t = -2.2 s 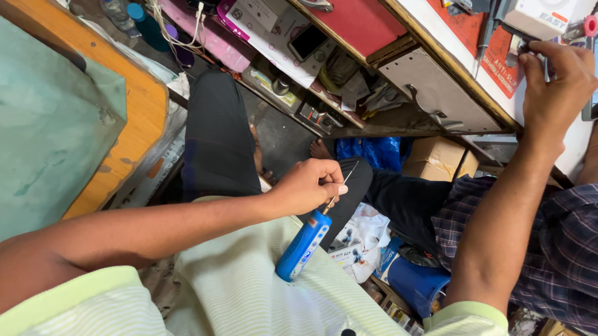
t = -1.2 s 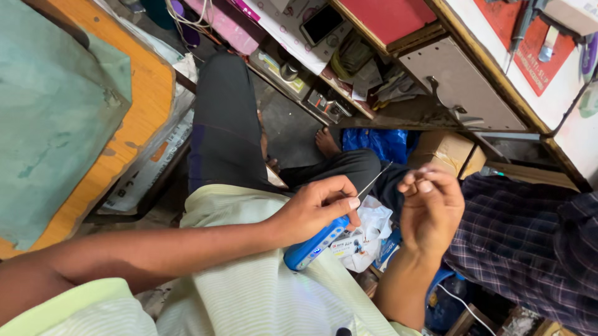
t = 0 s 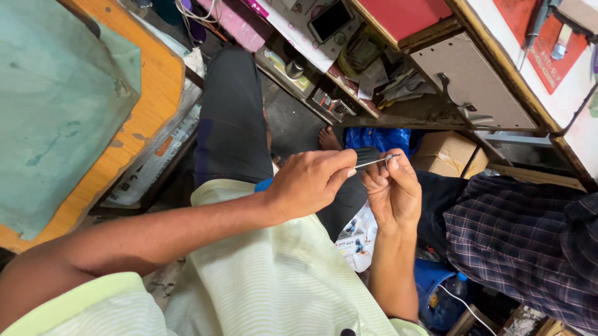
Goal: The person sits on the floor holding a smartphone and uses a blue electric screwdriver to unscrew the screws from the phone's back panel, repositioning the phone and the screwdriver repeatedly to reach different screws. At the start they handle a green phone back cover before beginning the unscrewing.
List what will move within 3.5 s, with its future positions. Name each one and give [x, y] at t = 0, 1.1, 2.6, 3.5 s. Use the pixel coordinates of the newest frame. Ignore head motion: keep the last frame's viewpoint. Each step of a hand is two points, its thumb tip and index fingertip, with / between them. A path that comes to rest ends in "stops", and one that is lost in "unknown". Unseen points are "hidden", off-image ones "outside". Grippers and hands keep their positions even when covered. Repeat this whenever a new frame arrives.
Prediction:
blue electric screwdriver: [264, 186] [250, 179] [346, 158] [312, 185]
small razor blade: [388, 161] [372, 156] [401, 147] [558, 44]
left hand: [351, 170]/[344, 167] [335, 163]/[327, 163] [325, 163]/[325, 168] [348, 145]/[347, 153]
right hand: [396, 161]/[393, 164] [378, 156]/[376, 162] [411, 147]/[413, 144] [398, 129]/[392, 117]

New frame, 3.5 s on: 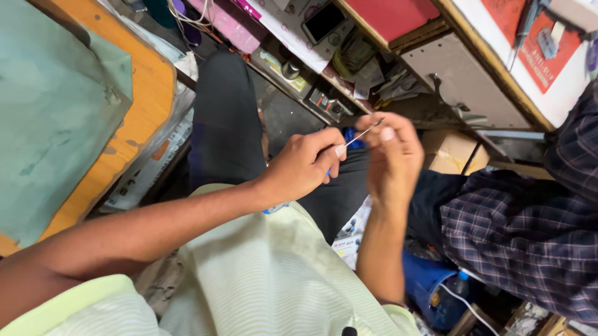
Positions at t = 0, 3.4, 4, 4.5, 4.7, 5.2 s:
blue electric screwdriver: [304, 189] [374, 182] [354, 166] [350, 165] stops
right hand: [389, 131]/[383, 119] [374, 183]/[375, 163] [346, 166]/[353, 153] [342, 166]/[353, 150] [342, 165]/[353, 149] [339, 161]/[349, 147]

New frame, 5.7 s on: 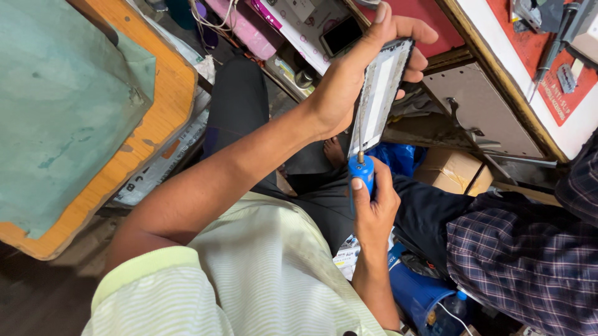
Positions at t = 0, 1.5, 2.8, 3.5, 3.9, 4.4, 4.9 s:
blue electric screwdriver: [361, 176] [359, 175] [355, 174] [346, 185] [340, 206] [335, 213] [365, 222]
smartphone with exposed panel: [378, 97] [375, 100] [373, 99] [372, 98] [375, 87] [381, 95] [371, 125]
left hand: [380, 9]/[425, 46] [372, 23]/[423, 49] [362, 34]/[413, 58] [357, 43]/[407, 64] [362, 55]/[406, 56] [349, 62]/[401, 63] [322, 30]/[404, 78]
right hand: [355, 175]/[363, 161] [354, 174]/[359, 160] [353, 172]/[352, 157] [355, 179]/[340, 163] [365, 191]/[326, 181] [362, 193]/[318, 187] [390, 222]/[353, 193]

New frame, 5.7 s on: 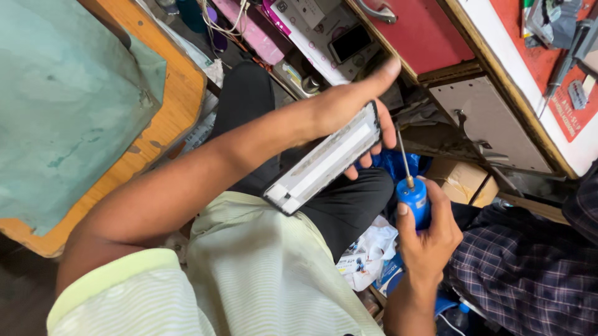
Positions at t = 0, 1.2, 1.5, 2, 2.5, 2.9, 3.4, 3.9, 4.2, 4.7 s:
blue electric screwdriver: [413, 201] [374, 177] [363, 182] [385, 207] [386, 207] stops
smartphone with exposed panel: [324, 159] [356, 119] [358, 94] [384, 69] [392, 73] [393, 74] [388, 72] [385, 73] [386, 74] [382, 76]
left hand: [389, 62]/[384, 145] [327, 119]/[365, 90] [339, 62]/[378, 82] [367, 27]/[392, 77] [386, 41]/[401, 73] [385, 44]/[399, 75] [378, 38]/[398, 75] [377, 34]/[388, 94] [377, 35]/[392, 90] [374, 27]/[388, 91]
right hand: [402, 200]/[422, 180] [374, 162]/[373, 147] [372, 175]/[366, 160] [374, 211]/[389, 190] [373, 208]/[390, 187] [375, 208]/[391, 186] stops

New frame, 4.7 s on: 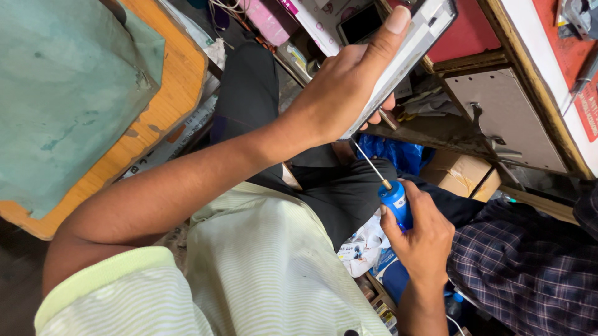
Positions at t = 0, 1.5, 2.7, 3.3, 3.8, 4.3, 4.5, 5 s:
blue electric screwdriver: [396, 203] [396, 211] [381, 208] [374, 203] [370, 202] [365, 203] [358, 204] [354, 213]
smartphone with exposed panel: [401, 65] [399, 110] [397, 85] [401, 85] [401, 85] [401, 70] [384, 63] [386, 63]
left hand: [398, 9]/[404, 81] [441, 49]/[421, 131] [413, 14]/[429, 99] [409, 21]/[425, 100] [405, 26]/[427, 95] [378, 22]/[429, 69] [344, 27]/[420, 37] [333, 31]/[422, 23]
right hand: [383, 206]/[400, 182] [383, 214]/[397, 188] [370, 211]/[385, 188] [364, 207]/[379, 184] [361, 205]/[375, 183] [358, 207]/[370, 185] [352, 207]/[363, 188] [354, 212]/[348, 192]

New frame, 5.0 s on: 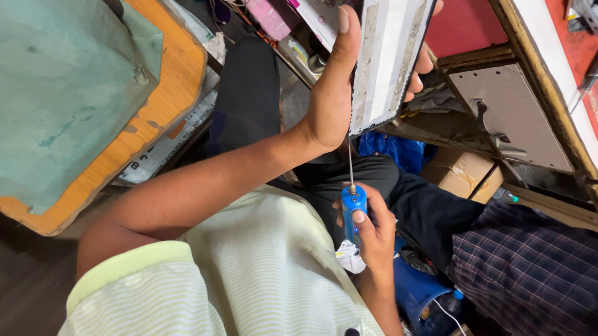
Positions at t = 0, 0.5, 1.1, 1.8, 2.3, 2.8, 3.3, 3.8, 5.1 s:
blue electric screwdriver: [354, 211] [351, 219] [355, 216] [367, 211] [360, 213] [354, 214] [345, 213] [344, 210] [346, 202]
smartphone with exposed panel: [389, 58] [392, 59] [390, 58] [390, 62] [395, 66] [392, 62] [393, 63] [394, 67] [399, 80]
left hand: [334, 24]/[427, 17] [337, 21]/[431, 20] [342, 18]/[432, 25] [353, 9]/[429, 35] [357, 19]/[433, 40] [350, 19]/[434, 34] [338, 28]/[433, 31] [341, 30]/[435, 40] [352, 55]/[427, 65]
right hand: [355, 210]/[348, 189] [364, 214]/[339, 198] [364, 213]/[345, 195] [369, 207]/[357, 189] [362, 211]/[353, 191] [356, 212]/[346, 193] [354, 210]/[336, 190] [354, 207]/[335, 187] [358, 199]/[337, 177]

